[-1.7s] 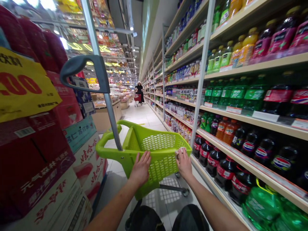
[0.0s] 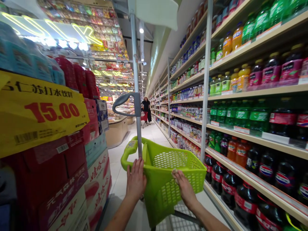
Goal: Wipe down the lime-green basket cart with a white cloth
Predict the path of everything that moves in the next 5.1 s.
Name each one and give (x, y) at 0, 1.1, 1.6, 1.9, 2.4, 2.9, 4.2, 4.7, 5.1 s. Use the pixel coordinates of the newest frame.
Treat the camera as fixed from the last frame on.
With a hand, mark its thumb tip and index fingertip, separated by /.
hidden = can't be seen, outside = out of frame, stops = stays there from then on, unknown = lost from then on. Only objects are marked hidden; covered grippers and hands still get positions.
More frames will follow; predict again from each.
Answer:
lime-green basket cart: (164, 172) (167, 179) (172, 181) (173, 176) (172, 178) (172, 183) (171, 183) (168, 184) (170, 188)
white cloth: (175, 172) (151, 165) (160, 170) (149, 173) (145, 133) (146, 148) (151, 180) (184, 180) (183, 173)
left hand: (141, 178)/(144, 162) (140, 186)/(142, 165) (141, 186)/(145, 166) (140, 185)/(145, 167) (139, 186)/(142, 165) (142, 187)/(144, 166) (143, 183)/(144, 173) (161, 188)/(156, 166) (167, 183)/(163, 166)
right hand: (181, 182)/(174, 172) (155, 179)/(150, 167) (161, 179)/(154, 168) (150, 186)/(145, 174) (151, 147)/(142, 142) (153, 160)/(144, 155) (158, 190)/(147, 183) (190, 186)/(179, 178) (194, 185)/(184, 171)

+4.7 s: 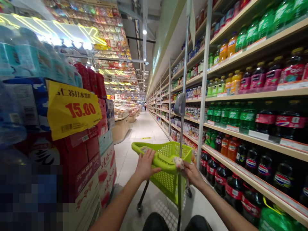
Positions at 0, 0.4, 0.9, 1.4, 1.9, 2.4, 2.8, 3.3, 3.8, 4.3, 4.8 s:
lime-green basket cart: (166, 166) (167, 169) (169, 166) (167, 172) (167, 167) (167, 168) (170, 171) (170, 171) (167, 171) stops
white cloth: (179, 163) (178, 159) (187, 152) (166, 151) (152, 155) (150, 153) (153, 153) (169, 151) (159, 151) (155, 153) (153, 154)
left hand: (160, 170)/(157, 154) (166, 167)/(163, 154) (163, 168)/(163, 153) (168, 164)/(167, 149) (156, 157)/(159, 154) (155, 156)/(156, 154) (156, 161)/(158, 156) (171, 158)/(173, 156) (164, 156)/(166, 154) (162, 160)/(164, 157) (159, 159)/(161, 156)
right hand: (182, 167)/(175, 162) (186, 168)/(179, 158) (185, 160)/(179, 153) (169, 151)/(168, 145) (175, 159)/(174, 154) (174, 160)/(174, 154) (176, 166)/(175, 158) (180, 158)/(177, 155) (180, 160)/(176, 155) (180, 158)/(179, 152) (178, 158)/(177, 152)

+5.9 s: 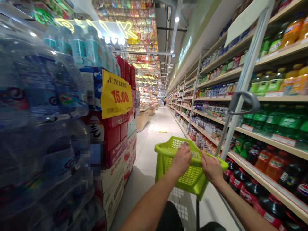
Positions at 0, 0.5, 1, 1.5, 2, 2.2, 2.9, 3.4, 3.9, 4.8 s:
lime-green basket cart: (187, 167) (186, 165) (186, 163) (184, 162) (184, 163) (185, 162) (185, 163) (185, 161) (184, 161) (189, 162)
white cloth: (185, 146) (177, 144) (178, 143) (175, 142) (187, 146) (179, 144) (180, 144) (172, 142) (175, 144) (182, 158)
left hand: (187, 155)/(189, 154) (180, 152)/(182, 149) (185, 152)/(187, 149) (185, 151)/(186, 148) (190, 156)/(193, 151) (183, 153)/(186, 149) (185, 156)/(188, 151) (175, 153)/(178, 148) (176, 153)/(180, 149) (184, 155)/(186, 155)
right hand: (202, 157)/(200, 150) (203, 157)/(200, 150) (205, 153)/(204, 144) (202, 153)/(201, 144) (201, 158)/(200, 148) (201, 159)/(200, 149) (203, 159)/(201, 152) (207, 156)/(204, 150) (208, 154)/(205, 149) (203, 159)/(197, 157)

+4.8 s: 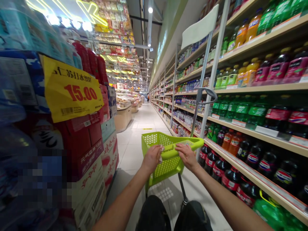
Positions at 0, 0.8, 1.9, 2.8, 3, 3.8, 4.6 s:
lime-green basket cart: (167, 155) (166, 154) (171, 157) stops
white cloth: (160, 153) (177, 148) (165, 151) (146, 154) (144, 154) (141, 154) (157, 153)
left hand: (162, 150)/(164, 149) (175, 159)/(178, 151) (165, 159)/(171, 151) (146, 161)/(150, 154) (144, 164)/(149, 154) (140, 162)/(145, 154) (154, 161)/(159, 154)
right hand: (179, 151)/(175, 149) (192, 156)/(191, 157) (199, 154)/(198, 153) (188, 161)/(186, 154) (186, 161)/(185, 154) (186, 161)/(184, 154) (185, 161)/(183, 153)

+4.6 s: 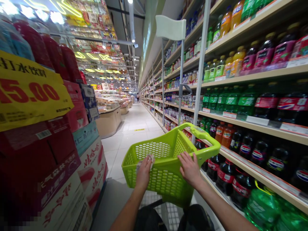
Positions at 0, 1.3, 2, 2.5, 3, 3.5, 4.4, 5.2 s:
lime-green basket cart: (167, 164) (166, 162) (165, 158) (164, 158) (164, 159) (164, 159) (166, 159) (166, 157)
white cloth: (148, 160) (202, 142) (187, 155) (195, 140) (202, 142) (195, 151) (135, 165) (159, 159)
left hand: (146, 170)/(151, 160) (151, 177)/(152, 161) (175, 161)/(176, 160) unknown
right hand: (181, 165)/(178, 156) (206, 150)/(199, 145) (192, 155)/(185, 146) (198, 146)/(191, 141) (203, 150)/(196, 142) (197, 159)/(192, 150) (136, 181)/(132, 176) (159, 174)/(154, 168)

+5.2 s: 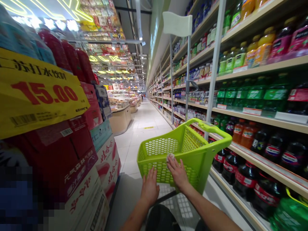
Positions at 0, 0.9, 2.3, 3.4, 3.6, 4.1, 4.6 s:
white cloth: (171, 158) (194, 165) (219, 141) (187, 173) (176, 155) (154, 166) (155, 170)
left hand: (155, 188)/(156, 170) (175, 182)/(176, 165) (180, 175)/(181, 160) (169, 182)/(170, 166) (163, 183)/(164, 167) (138, 188)/(141, 171) (134, 187)/(137, 170)
right hand: (171, 173)/(166, 166) (196, 169)/(189, 162) (220, 147)/(215, 137) (188, 172)/(181, 166) (180, 169)/(173, 163) (152, 177)/(148, 173) (153, 177)/(150, 174)

